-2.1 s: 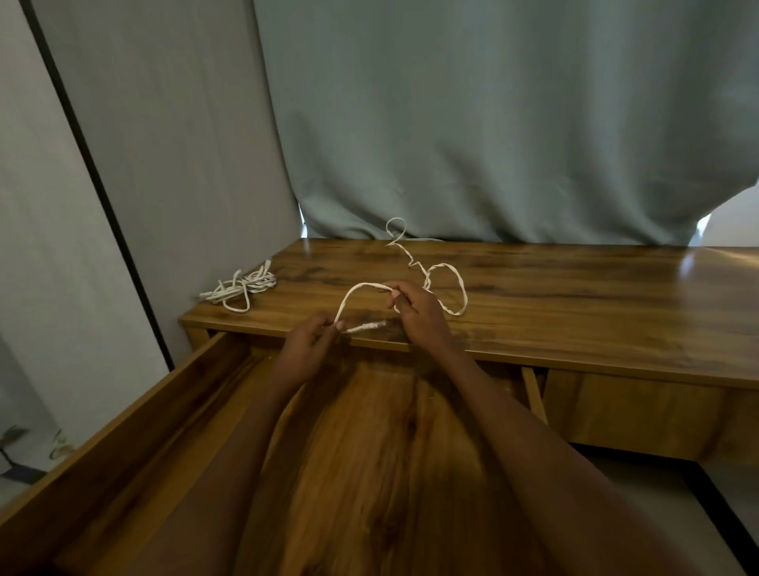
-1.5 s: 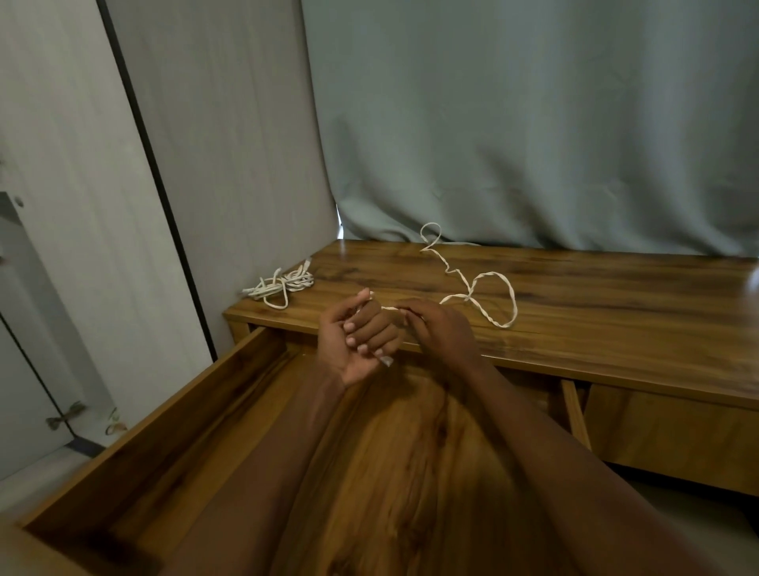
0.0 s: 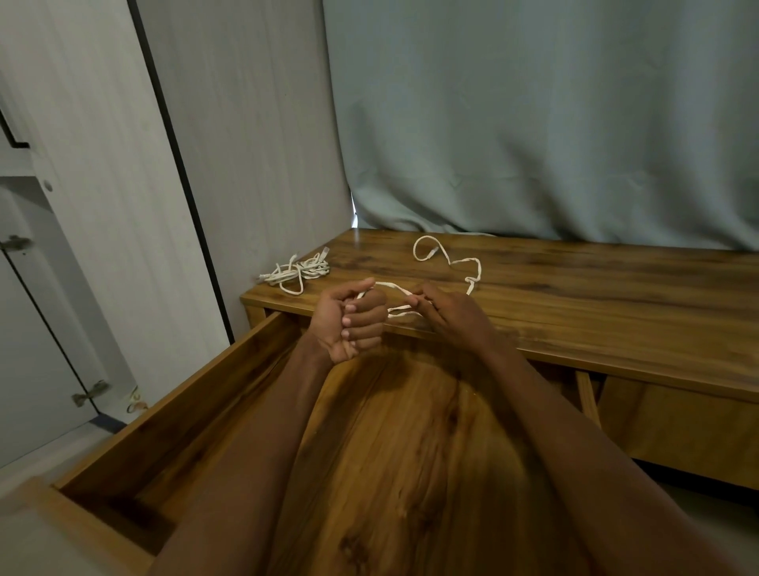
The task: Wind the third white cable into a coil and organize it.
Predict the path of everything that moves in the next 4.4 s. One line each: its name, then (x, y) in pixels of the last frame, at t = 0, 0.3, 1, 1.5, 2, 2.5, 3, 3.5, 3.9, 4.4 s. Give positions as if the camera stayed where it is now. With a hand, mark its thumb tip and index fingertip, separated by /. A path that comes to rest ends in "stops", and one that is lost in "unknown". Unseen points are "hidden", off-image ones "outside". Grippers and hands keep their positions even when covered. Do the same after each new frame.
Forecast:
long white twisted cable: (439, 289) (437, 292) (411, 304) (458, 297) (482, 297) (458, 281) (435, 273) (443, 282) (443, 292) (386, 324)
left hand: (382, 283)/(358, 309) (349, 266)/(335, 294) (295, 254)/(318, 268) (340, 263)/(360, 289) (404, 321)/(373, 342) (377, 290)/(343, 311) (346, 275)/(337, 308) (375, 332)/(341, 342) (402, 319)/(354, 331) (315, 255)/(306, 287)
right hand: (411, 295)/(407, 298) (404, 299)/(393, 294) (387, 317)/(374, 309) (407, 304)/(396, 298) (424, 297)/(433, 287) (461, 290)/(464, 244) (441, 289)/(458, 256) (484, 258)/(480, 247) (456, 284)/(453, 280) (391, 326)/(382, 336)

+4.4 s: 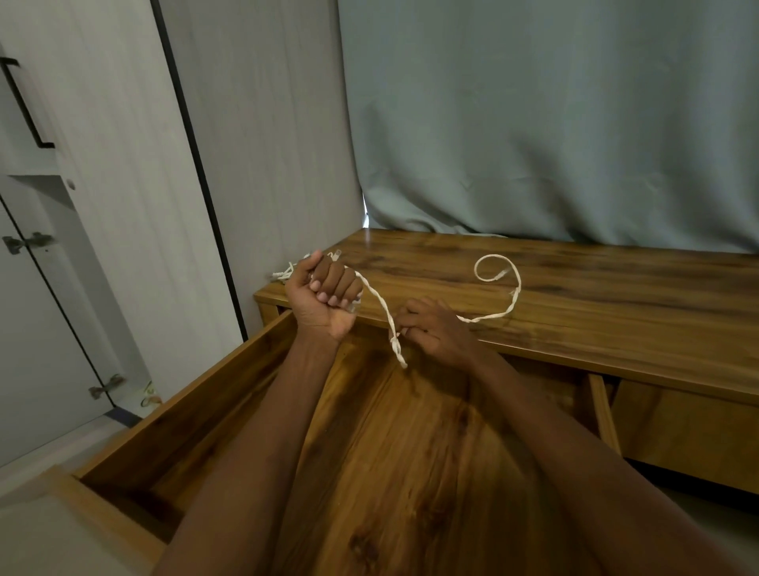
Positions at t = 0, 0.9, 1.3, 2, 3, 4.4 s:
long white twisted cable: (397, 323) (417, 291) (436, 296) (371, 338) (360, 262) (393, 314)
left hand: (328, 254)/(319, 286) (399, 317)/(378, 350) (400, 297)/(366, 314) (318, 282)/(329, 291) (324, 249)/(313, 284) (391, 290)/(357, 315)
right hand: (402, 326)/(393, 335) (450, 272)/(446, 269) (432, 300)/(431, 300) (379, 348)/(376, 345) (430, 310)/(426, 304) (413, 313)/(411, 325)

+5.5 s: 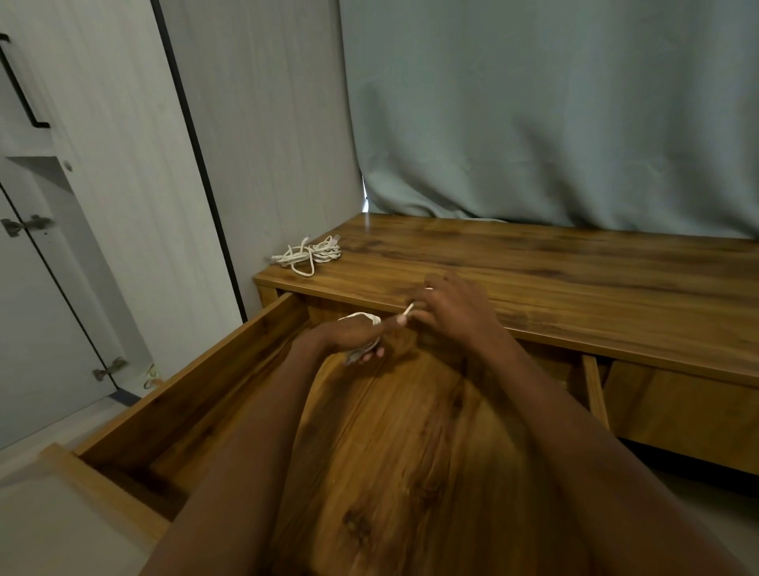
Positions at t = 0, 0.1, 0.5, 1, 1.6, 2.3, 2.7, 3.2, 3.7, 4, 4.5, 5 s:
long white twisted cable: (370, 327) (379, 333) (368, 308) (386, 305) (399, 313) (400, 302) (392, 301) (401, 304) (392, 303) (391, 313) (391, 335) (424, 334)
left hand: (404, 318)/(379, 353) (403, 347)/(377, 357) (399, 318)/(375, 334) (407, 327)/(394, 327) (417, 340)/(407, 324) (401, 286)/(398, 300) (393, 269)/(391, 306) (403, 269)/(408, 307) (389, 276)/(398, 299) (390, 275)/(396, 309) (397, 309)/(401, 326) (439, 321)/(431, 333)
right hand: (408, 309)/(406, 297) (422, 298)/(421, 293) (421, 285)/(424, 296) (403, 289)/(407, 281) (401, 314)/(413, 304) (424, 287)/(413, 289) (418, 280)/(410, 279) (411, 284)/(407, 277) (386, 304)/(389, 274) (395, 296)/(391, 282) (395, 292)/(390, 284) (438, 262)/(434, 271)

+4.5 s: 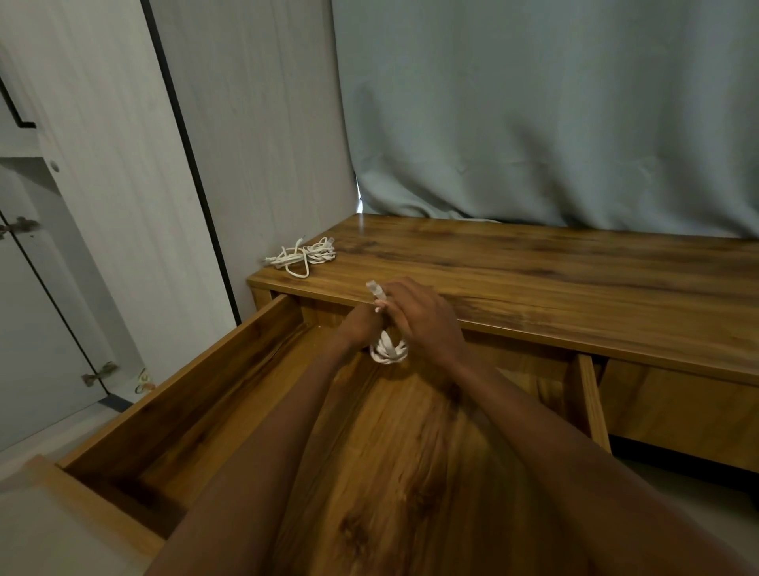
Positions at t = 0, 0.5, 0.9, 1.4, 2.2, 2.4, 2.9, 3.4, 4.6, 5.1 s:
long white twisted cable: (388, 336) (421, 335) (431, 324) (397, 301) (397, 298) (396, 307) (425, 314) (424, 319) (395, 303) (397, 311)
left hand: (393, 310)/(398, 326) (436, 321)/(428, 333) (440, 310)/(430, 289) (400, 283)/(391, 274) (391, 272)/(388, 278) (392, 274)/(402, 292) (431, 303)/(421, 296) (425, 298)/(423, 299) (388, 279)/(390, 277) (391, 282)/(400, 288)
right hand: (391, 292)/(387, 285) (434, 262)/(430, 271) (433, 294)/(431, 291) (397, 306)/(388, 295) (395, 293)/(393, 265) (400, 284)/(397, 271) (443, 251)/(438, 268) (425, 272)/(420, 277) (391, 301)/(389, 275) (401, 278)/(402, 277)

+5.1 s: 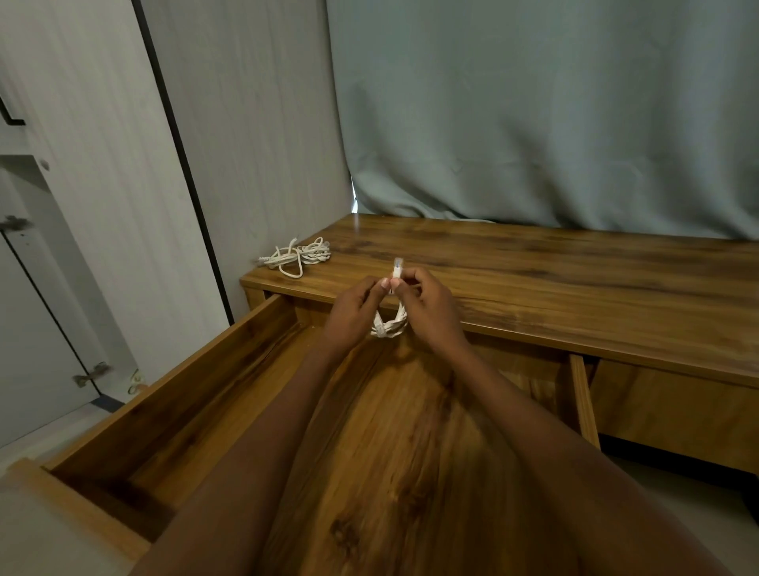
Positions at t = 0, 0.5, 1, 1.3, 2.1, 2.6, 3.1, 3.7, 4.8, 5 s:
long white twisted cable: (390, 311) (401, 316) (388, 312) (387, 306) (403, 295) (410, 310) (415, 307) (394, 306) (399, 313) (401, 307)
left hand: (384, 282)/(393, 288) (398, 299)/(399, 295) (389, 292)/(386, 300) (385, 285)/(384, 297) (409, 303)/(408, 288) (399, 324)/(410, 317) (399, 300)/(405, 306) (388, 297)/(396, 303) (401, 303)/(404, 311) (405, 297)/(410, 297)
right hand: (394, 278)/(395, 277) (405, 283)/(407, 276) (390, 308)/(385, 292) (392, 302)/(387, 287) (411, 284)/(406, 264) (416, 301)/(398, 283) (428, 299)/(407, 281) (395, 322)/(394, 272) (388, 336)/(411, 283) (399, 324)/(416, 286)

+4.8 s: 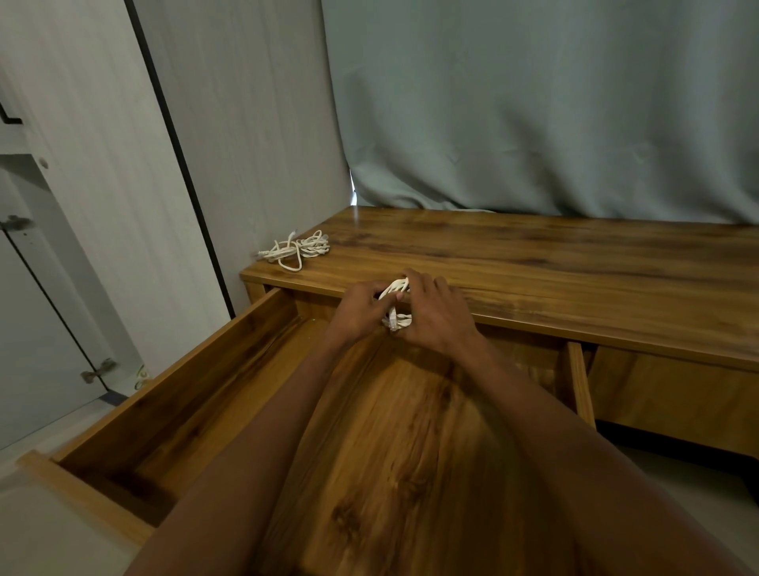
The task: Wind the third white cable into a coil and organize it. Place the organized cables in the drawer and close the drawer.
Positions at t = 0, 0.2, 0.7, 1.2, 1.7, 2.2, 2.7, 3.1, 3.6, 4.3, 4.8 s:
long white twisted cable: (397, 303) (399, 297) (399, 309) (397, 303) (380, 292) (369, 300) (345, 284) (351, 276) (354, 274) (478, 429) (501, 548)
white tied cable bundle: (288, 251) (288, 251) (288, 251) (288, 251) (288, 251) (288, 251) (288, 251) (290, 247) (278, 237) (392, 395) (411, 497)
left hand: (399, 293)/(402, 301) (403, 287)/(408, 287) (400, 300)/(401, 303) (389, 295)/(391, 294) (374, 288)/(370, 280) (362, 282)/(361, 287) (264, 256)/(264, 262) (298, 259)/(285, 247) (279, 243)/(275, 237) (397, 409)/(380, 396) (419, 473)/(407, 484)
right hand: (386, 326)/(408, 274) (397, 314)/(414, 276) (402, 316)/(408, 287) (394, 332)/(406, 255) (397, 291)/(395, 268) (377, 292)/(372, 288) (357, 273)/(355, 269) (364, 266)/(362, 264) (367, 268)/(364, 264) (476, 412)/(464, 412) (464, 471)/(458, 481)

